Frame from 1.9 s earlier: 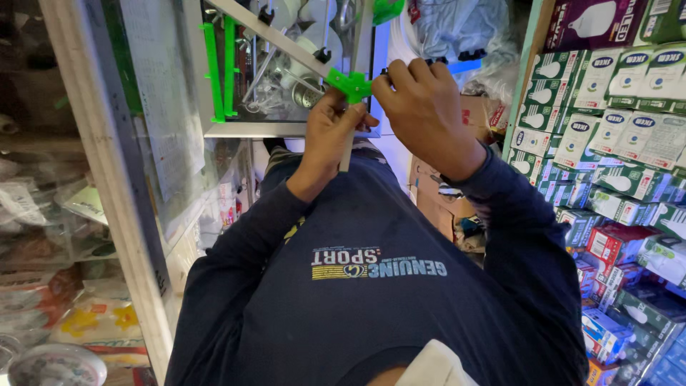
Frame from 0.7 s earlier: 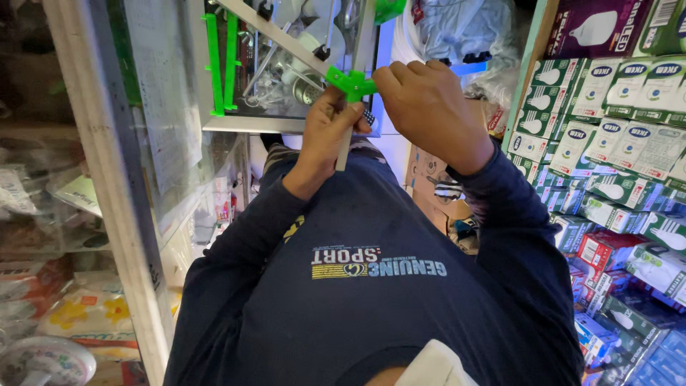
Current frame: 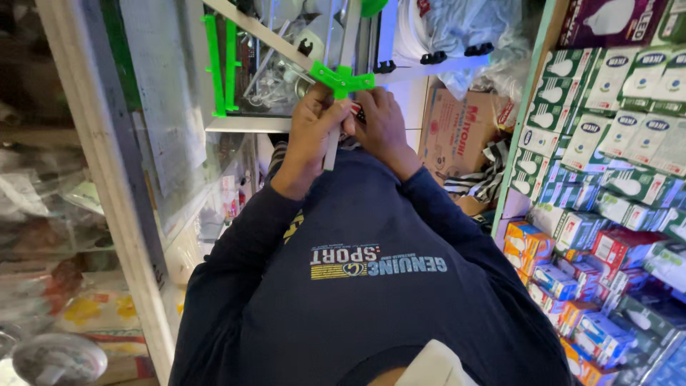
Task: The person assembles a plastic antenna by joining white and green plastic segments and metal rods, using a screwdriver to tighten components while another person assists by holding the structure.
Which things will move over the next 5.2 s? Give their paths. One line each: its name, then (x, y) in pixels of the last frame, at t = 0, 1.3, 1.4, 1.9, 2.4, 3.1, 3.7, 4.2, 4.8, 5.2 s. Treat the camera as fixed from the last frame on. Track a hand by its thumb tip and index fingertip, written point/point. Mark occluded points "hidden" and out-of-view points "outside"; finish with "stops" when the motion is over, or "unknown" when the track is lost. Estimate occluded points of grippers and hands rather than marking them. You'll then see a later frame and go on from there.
screwdriver with stars-and-stripes handle: (357, 110) (494, 59) (487, 55) (478, 52) (475, 55) (447, 83) (437, 78) (434, 74) (444, 76) (449, 82)
left hand: (347, 103)/(347, 90) (342, 95)/(337, 61) (344, 93)/(338, 58) (349, 93)/(348, 75) (348, 96)/(348, 75) (349, 102)/(351, 86) (352, 103)/(351, 85) (357, 104)/(357, 80) (355, 108)/(352, 86) (353, 108)/(351, 80)
right hand: (347, 117)/(356, 93) (507, 71)/(565, 40) (498, 65)/(552, 33) (502, 62)/(550, 35) (490, 69)/(537, 41) (463, 96)/(489, 66) (459, 78)/(481, 57) (459, 87)/(479, 57) (453, 100)/(478, 68) (465, 109)/(486, 82)

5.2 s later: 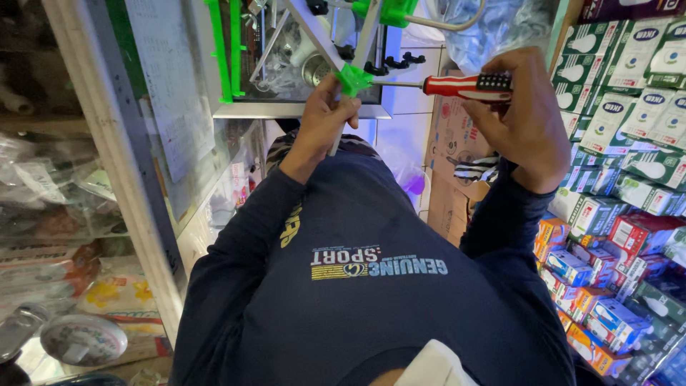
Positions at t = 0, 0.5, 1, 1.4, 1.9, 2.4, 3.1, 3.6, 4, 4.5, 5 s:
white and green antenna: (353, 78) (354, 79) (350, 77) (347, 73) (315, 44) (308, 7) outside outside outside outside outside
screwdriver with stars-and-stripes handle: (450, 86) (451, 93) (449, 95) (460, 102) (374, 100) (343, 85) (351, 110) stops
left hand: (358, 103)/(356, 73) (359, 104)/(357, 77) (356, 103)/(353, 80) (350, 99)/(349, 75) (320, 72)/(321, 49) (307, 37)/(315, 25) (317, 25)/(340, 5) (317, 18)/outside (333, 7)/outside outside outside
right hand: (474, 107)/(498, 77) (475, 91)/(485, 80) (460, 106)/(482, 88) (474, 120)/(483, 98) (375, 108)/(381, 92) (333, 99)/(341, 71) outside outside outside (426, 18)/(426, 10) outside

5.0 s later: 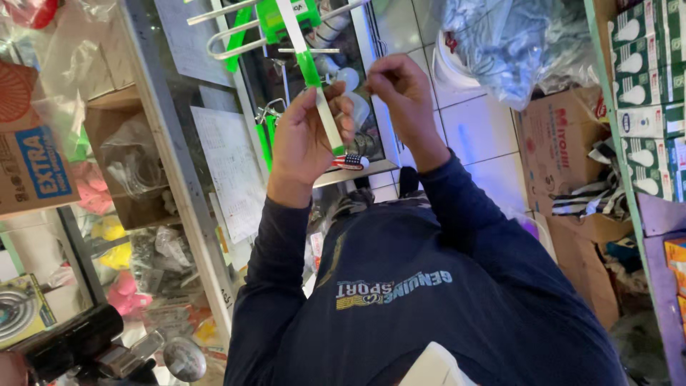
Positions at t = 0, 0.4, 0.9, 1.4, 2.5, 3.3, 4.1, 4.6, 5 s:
white and green antenna: (308, 68) (335, 88) (340, 90) stops
left hand: (310, 90)/(342, 86) (339, 111)/(368, 117) (343, 114)/(371, 120) (343, 116)/(371, 123) (346, 116)/(339, 121) (339, 96)/(331, 90) stops
right hand: (373, 77)/(376, 73) (354, 78)/(357, 73) (352, 80)/(353, 75) (354, 82)/(352, 78) (351, 83)/(352, 82) (353, 85)/(354, 82) (352, 89)/(351, 82) stops

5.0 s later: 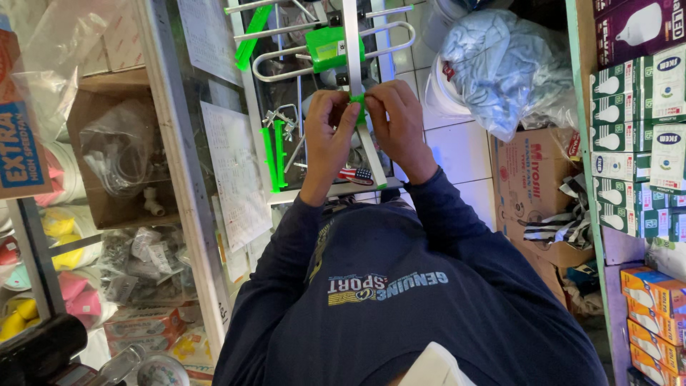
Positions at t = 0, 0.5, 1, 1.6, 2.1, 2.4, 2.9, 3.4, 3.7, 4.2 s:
right hand: (369, 97)/(370, 95) (370, 97)/(372, 100) (370, 101)/(373, 99) (369, 103)/(371, 100) (379, 105)/(371, 98) (381, 111)/(370, 100) (377, 117)/(370, 98) (370, 110)/(370, 99) (366, 100)/(368, 97) (369, 100)/(367, 97)

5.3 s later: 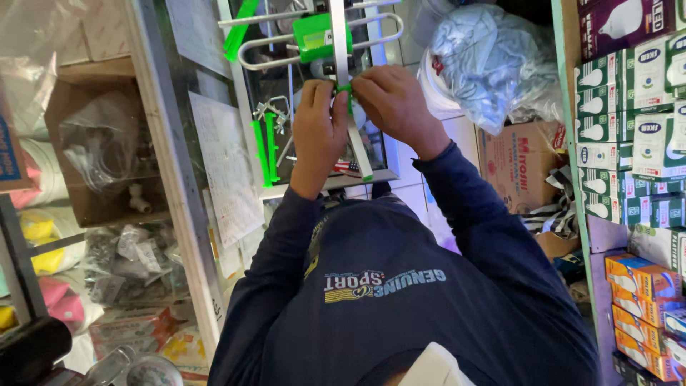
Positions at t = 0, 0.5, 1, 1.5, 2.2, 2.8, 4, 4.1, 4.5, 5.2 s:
white and green antenna: (344, 90) (348, 88) (349, 82) (354, 84) (353, 101) (341, 107) (353, 109) (353, 109) (353, 107) (355, 114)
left hand: (343, 93)/(335, 89) (349, 92)/(342, 92) (347, 90)/(341, 91) (353, 92)/(347, 91) (352, 104)/(351, 102) (340, 113)/(337, 103) (354, 116)/(345, 108) (354, 116)/(346, 109) (354, 114)/(344, 92) (328, 129)/(325, 103)
right hand: (356, 95)/(356, 85) (357, 90)/(348, 94) (366, 99)/(362, 88) (363, 94)/(364, 91) (366, 109)/(366, 101) (352, 115)/(350, 100) (366, 105)/(369, 99) (366, 106)/(369, 100) (384, 108)/(377, 101) (378, 120)/(375, 82)

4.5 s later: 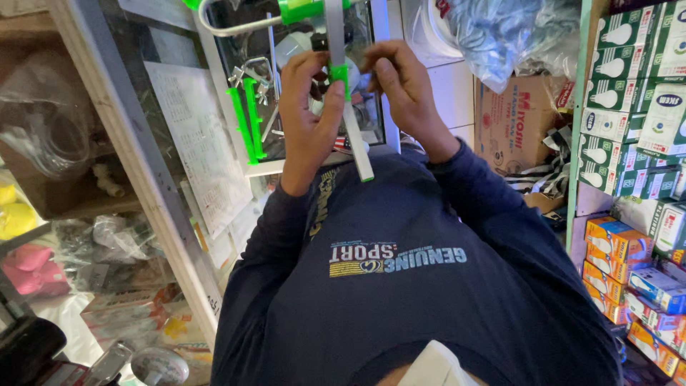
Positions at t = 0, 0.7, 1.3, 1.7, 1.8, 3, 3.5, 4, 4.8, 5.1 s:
white and green antenna: (339, 75) (341, 82) (340, 84) (375, 59) (384, 60) (390, 18) (356, 13) outside outside outside
screwdriver with stars-and-stripes handle: (341, 143) (341, 143) (341, 143) (341, 143) (341, 143) (341, 143) (341, 143) (341, 143) (341, 143) (324, 143)
left hand: (340, 83)/(327, 56) (310, 101)/(305, 70) (323, 109)/(361, 114) (341, 87)/(392, 93) (352, 83)/(399, 93) (408, 79)/(391, 31) (381, 73)/(349, 33) (342, 55)/outside (319, 44)/outside (310, 51)/outside
right hand: (374, 72)/(367, 63) (368, 91)/(365, 42) (333, 106)/(329, 58) (374, 87)/(362, 44) (380, 91)/(370, 46) (397, 39)/(403, 7) (372, 33)/(371, 7) (343, 13)/outside (326, 29)/(307, 51) (337, 146)/(334, 118)

